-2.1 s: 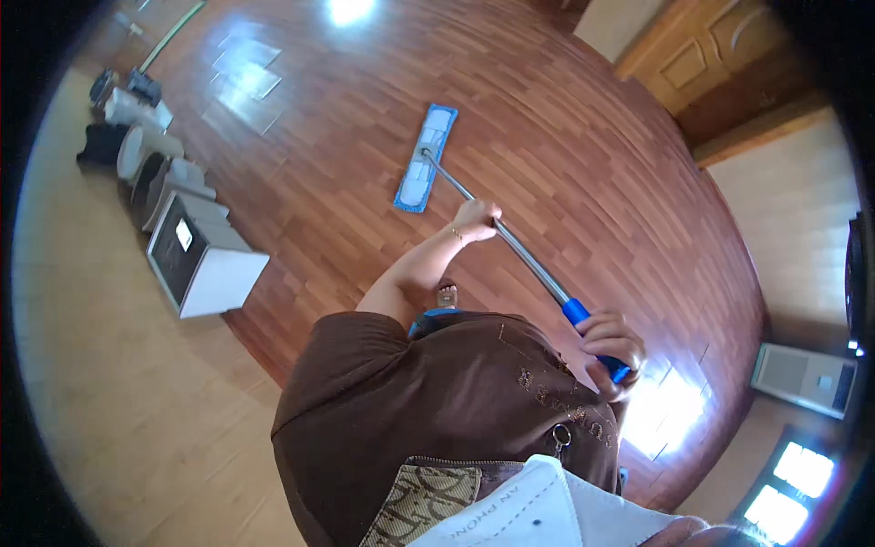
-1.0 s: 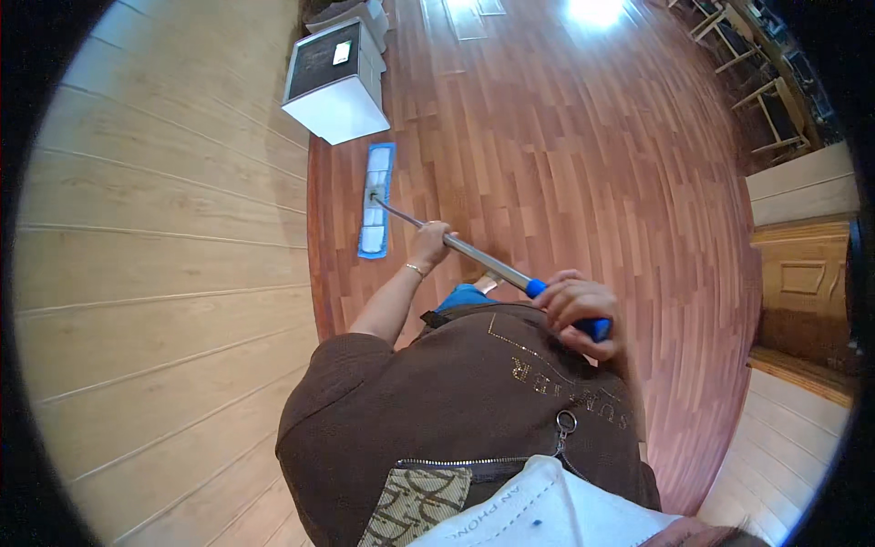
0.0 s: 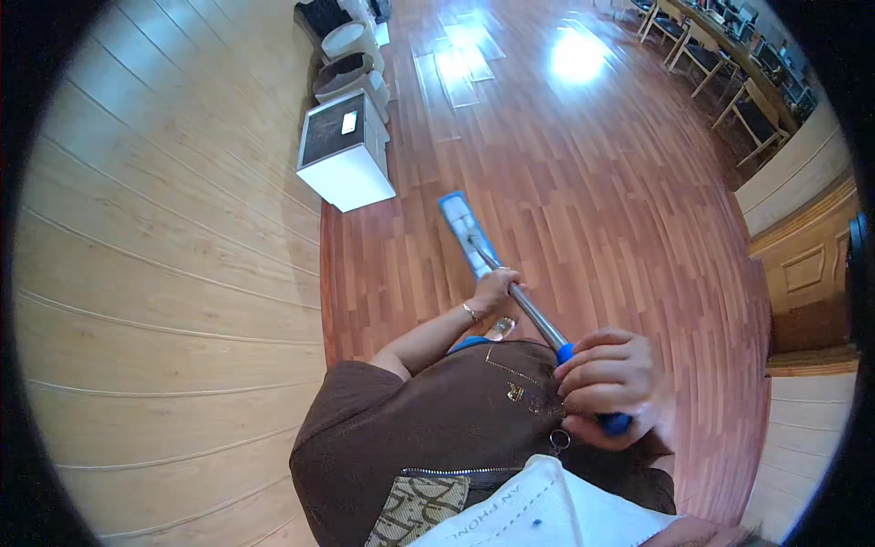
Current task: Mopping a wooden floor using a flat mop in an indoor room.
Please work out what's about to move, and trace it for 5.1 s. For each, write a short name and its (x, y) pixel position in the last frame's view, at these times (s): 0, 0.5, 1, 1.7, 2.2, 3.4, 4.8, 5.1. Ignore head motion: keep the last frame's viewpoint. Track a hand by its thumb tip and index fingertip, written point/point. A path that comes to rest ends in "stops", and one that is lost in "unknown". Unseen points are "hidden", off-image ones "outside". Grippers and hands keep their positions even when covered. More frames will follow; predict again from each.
blue flat mop with metal handle: (517, 293) (546, 289) (460, 281) (511, 272) (595, 323) (522, 454) (611, 359) (647, 387)
left hand: (522, 287)/(512, 289) (556, 311)/(552, 311) (356, 328)/(380, 243) (349, 310)/(360, 277) (487, 255)/(518, 247) (586, 432)/(593, 439) (533, 437)/(576, 421) (591, 436)/(633, 421)
right hand: (564, 416)/(575, 404) (528, 426)/(513, 394) (458, 295)/(465, 283) (488, 280)/(487, 278) (569, 316)/(572, 314) (513, 440)/(500, 442) (578, 328)/(588, 323) (612, 358)/(620, 359)

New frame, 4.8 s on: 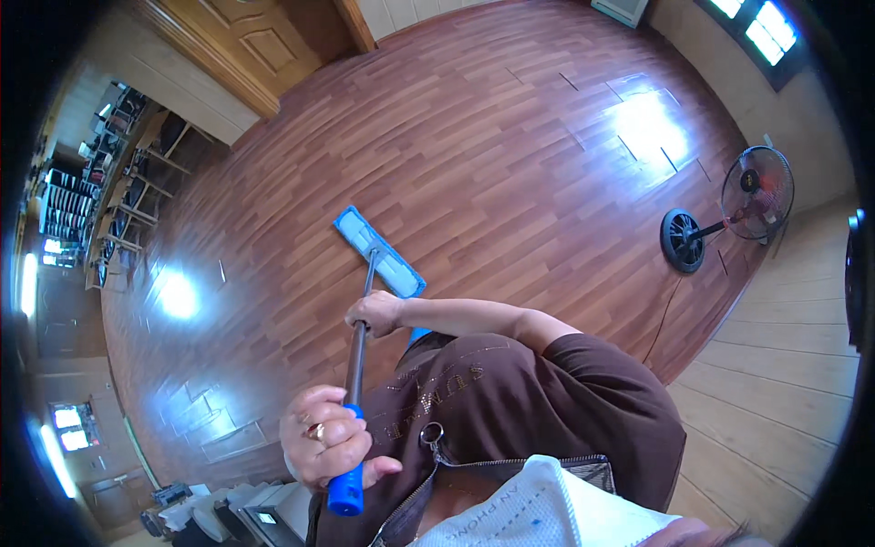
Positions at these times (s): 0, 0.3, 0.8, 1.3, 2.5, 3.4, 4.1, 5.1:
blue flat mop with metal handle: (361, 331) (378, 272) (489, 182) (533, 179) (385, 240) (384, 203) (496, 123) (479, 132)
left hand: (402, 467)/(367, 446) (384, 414)/(351, 381) (429, 252)/(431, 212) (472, 182)/(473, 161) (442, 277)/(396, 247) (431, 251)/(379, 221) (481, 148)/(475, 132) (427, 133)/(408, 117)
right hand: (369, 336)/(360, 327) (386, 286)/(384, 278) (487, 197)/(491, 192) (539, 196)/(541, 194) (399, 263)/(396, 260) (390, 238)/(389, 235) (494, 143)/(496, 137) (471, 171)/(469, 167)

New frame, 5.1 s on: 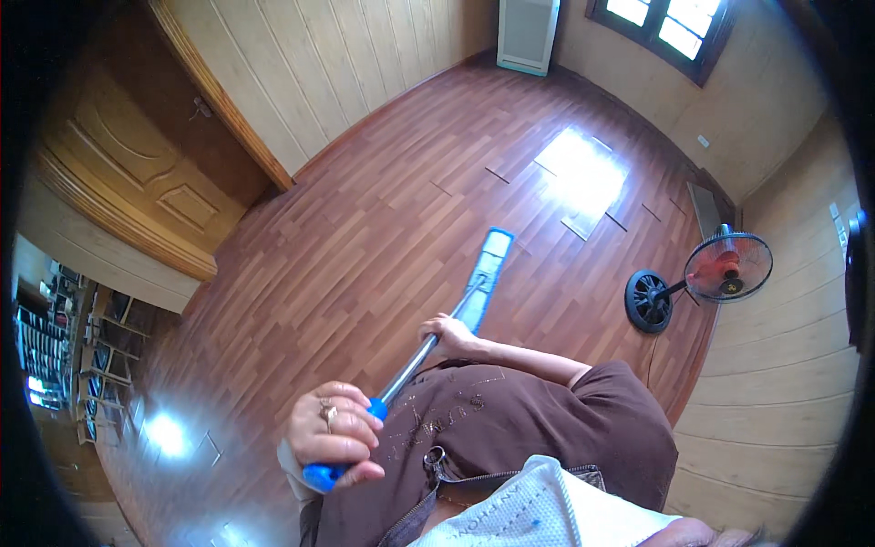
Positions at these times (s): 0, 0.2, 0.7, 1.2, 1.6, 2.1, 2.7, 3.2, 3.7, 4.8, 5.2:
blue flat mop with metal handle: (429, 343) (398, 361) (409, 332) (439, 327) (422, 374) (398, 471) (414, 509) (426, 424) (472, 352) (373, 489) (414, 527)
left hand: (391, 474)/(364, 456) (410, 512)/(379, 490) (434, 350)/(426, 329) (429, 330)/(427, 327) (431, 366)/(422, 360) (407, 444)/(402, 447) (416, 488)/(412, 489) (437, 396)/(427, 399) (476, 331)/(468, 330) (374, 467)/(372, 469) (416, 508)/(414, 509)
right hand: (428, 345)/(425, 341) (398, 371)/(391, 364) (457, 322)/(428, 289) (562, 377)/(528, 327) (592, 384)/(546, 355) (485, 437)/(464, 440) (450, 481)/(448, 479) (596, 437)/(574, 432) (612, 398)/(613, 380) (430, 475)/(417, 473) (427, 494)/(413, 499)

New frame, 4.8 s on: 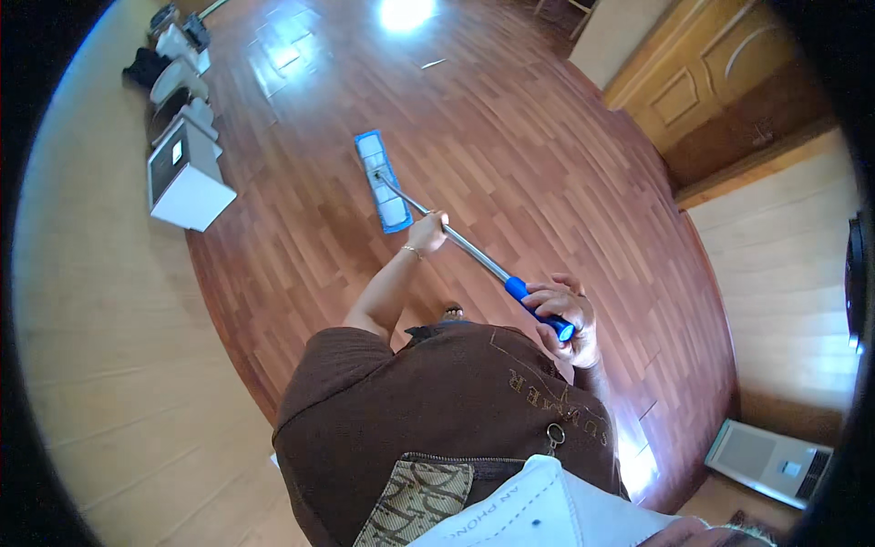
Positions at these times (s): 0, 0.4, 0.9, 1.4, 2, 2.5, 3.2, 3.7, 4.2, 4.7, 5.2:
blue flat mop with metal handle: (453, 234) (396, 268) (424, 270) (535, 226) (556, 202) (452, 146) (378, 192) (340, 252) (360, 284) (410, 205) (460, 174)
left hand: (444, 230)/(442, 227) (388, 263)/(387, 261) (415, 273)/(408, 275) (515, 240)/(513, 237) (549, 222)/(543, 215) (456, 161)/(450, 160) (381, 204)/(379, 204) (338, 259)/(337, 266) (361, 289)/(359, 303) (412, 216)/(404, 227) (460, 196)/(458, 191)
right hand: (534, 328)/(540, 314) (516, 321)/(513, 305) (579, 277)/(574, 267) (692, 323)/(689, 296) (656, 291)/(660, 281) (510, 183)/(519, 173) (478, 165)/(475, 161) (431, 218)/(425, 214) (440, 204)/(438, 204) (540, 154)/(532, 145) (556, 242)/(530, 224)

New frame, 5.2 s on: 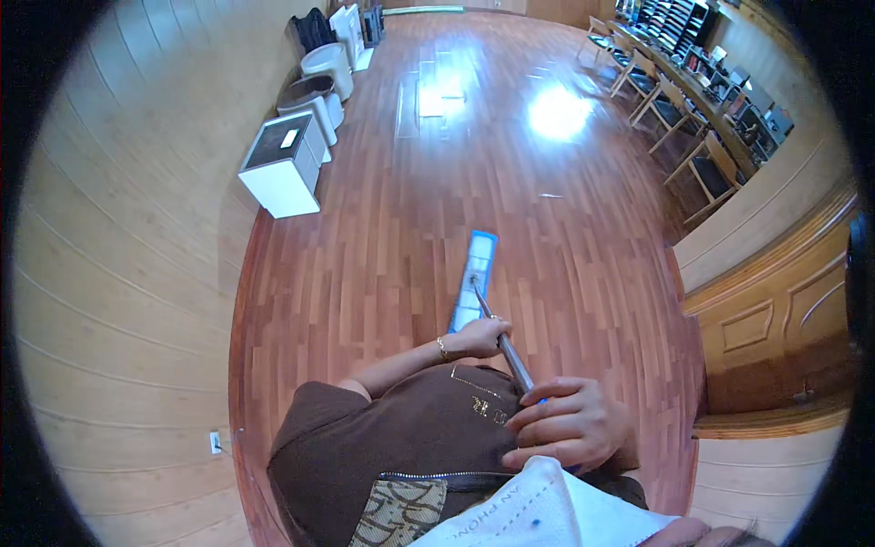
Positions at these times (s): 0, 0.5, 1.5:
blue flat mop with metal handle: (505, 343) (503, 318) (483, 315)
left hand: (502, 347)/(503, 340) (508, 399)/(532, 366) (490, 354)/(482, 342)
right hand: (523, 475)/(507, 456) (536, 442)/(548, 364) (670, 444)/(662, 460)

